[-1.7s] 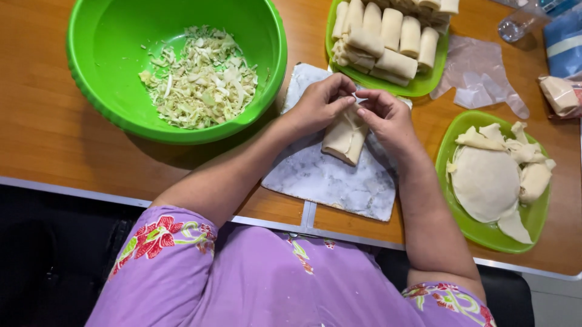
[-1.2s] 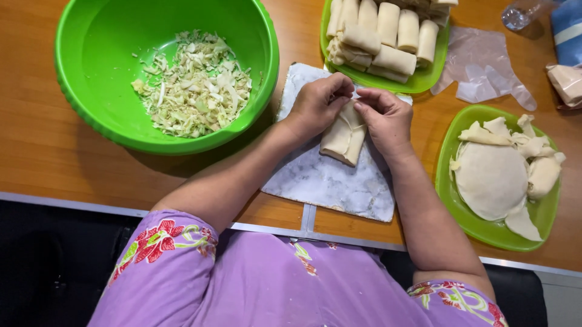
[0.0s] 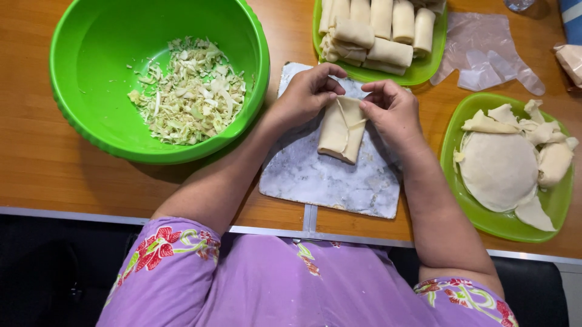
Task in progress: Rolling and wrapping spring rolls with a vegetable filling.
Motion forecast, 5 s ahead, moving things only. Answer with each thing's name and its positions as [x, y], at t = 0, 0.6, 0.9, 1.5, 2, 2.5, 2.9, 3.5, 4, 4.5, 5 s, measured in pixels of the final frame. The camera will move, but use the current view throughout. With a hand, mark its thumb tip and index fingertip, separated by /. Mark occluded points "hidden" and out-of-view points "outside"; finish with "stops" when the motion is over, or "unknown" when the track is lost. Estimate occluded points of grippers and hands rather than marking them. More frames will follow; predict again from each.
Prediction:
pale spring roll: [342, 131] [343, 129] [342, 130] [340, 131] [342, 134] [348, 127] [351, 129] [349, 126] [353, 127] [351, 124] [351, 122]
left hand: [336, 96]/[343, 76] [338, 98]/[342, 78] [340, 101]/[343, 76] [338, 101]/[342, 76] [342, 92]/[342, 83] [331, 151]/[332, 145] [331, 164]/[335, 146] [331, 161]/[341, 130] [338, 166]/[349, 139] [335, 154]/[343, 134] [341, 132]/[345, 120]
right hand: [360, 104]/[363, 91] [374, 96]/[375, 87] [358, 118]/[359, 111] [347, 131]/[347, 127] [364, 119]/[360, 115] [353, 143]/[352, 138] [347, 166]/[355, 142] [347, 162]/[352, 139] [347, 163]/[354, 144] [353, 155]/[357, 142] [360, 138]/[362, 130]

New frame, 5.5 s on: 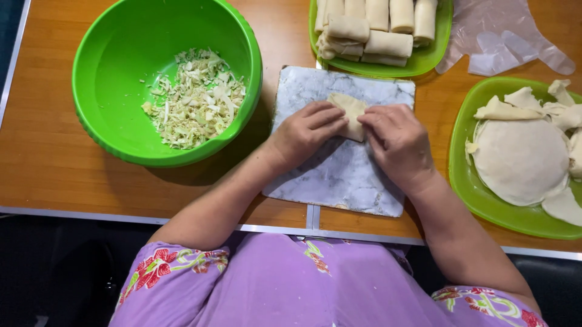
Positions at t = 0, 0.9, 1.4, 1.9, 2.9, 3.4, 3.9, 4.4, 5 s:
pale spring roll: [350, 118] [347, 114] [346, 112] [347, 112] [341, 130] [346, 124] [343, 122] [342, 127] [341, 121]
left hand: [330, 134]/[345, 120] [332, 122]/[338, 105] [330, 137]/[336, 118] [329, 125]/[338, 111] [329, 125]/[330, 119] [332, 119]/[336, 104] [334, 130]/[337, 108] [329, 131]/[332, 120] [329, 131]/[330, 120]
right hand: [366, 128]/[363, 117] [360, 125]/[360, 116] [347, 139]/[350, 121] [349, 138]/[352, 115] [352, 133]/[354, 124] [359, 122]/[358, 107] [356, 134]/[355, 118] [351, 139]/[353, 105] [342, 144]/[345, 107]

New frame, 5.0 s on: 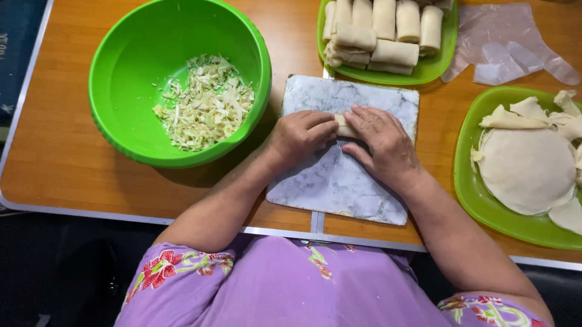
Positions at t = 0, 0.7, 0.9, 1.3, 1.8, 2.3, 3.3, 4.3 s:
pale spring roll: [344, 126] [344, 130] [342, 132] [341, 131] [350, 131] [350, 133] [349, 134] [394, 52]
left hand: [331, 136]/[333, 125] [336, 141]/[333, 125] [336, 139]/[333, 125] [338, 138]/[335, 120] [334, 134]/[331, 106] [336, 137]/[344, 118] [340, 136]/[350, 123] [327, 109]/[336, 90]
right hand: [345, 149]/[348, 112] [348, 139]/[349, 121] [346, 142]/[344, 120] [342, 141]/[343, 119] [347, 143]/[353, 112] [362, 137]/[361, 116] [359, 138]/[354, 123] [406, 53]/[413, 24]

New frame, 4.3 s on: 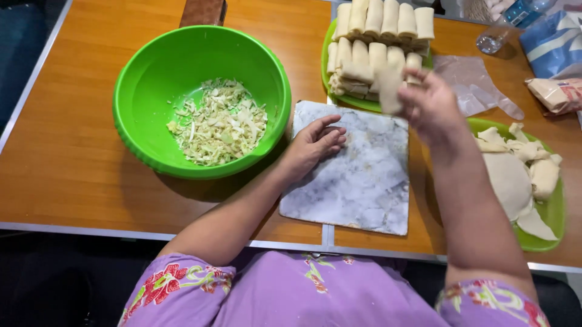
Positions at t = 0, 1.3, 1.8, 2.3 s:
pale spring roll: [390, 89] [369, 48] [370, 41] [369, 38]
left hand: [334, 134]/[339, 119] [345, 134]/[353, 122] [348, 132]/[356, 119] [352, 127]/[358, 115]
right hand: [401, 90]/[405, 69] [375, 46]/[380, 39] [374, 42]/[382, 35] [383, 32]/[387, 34]

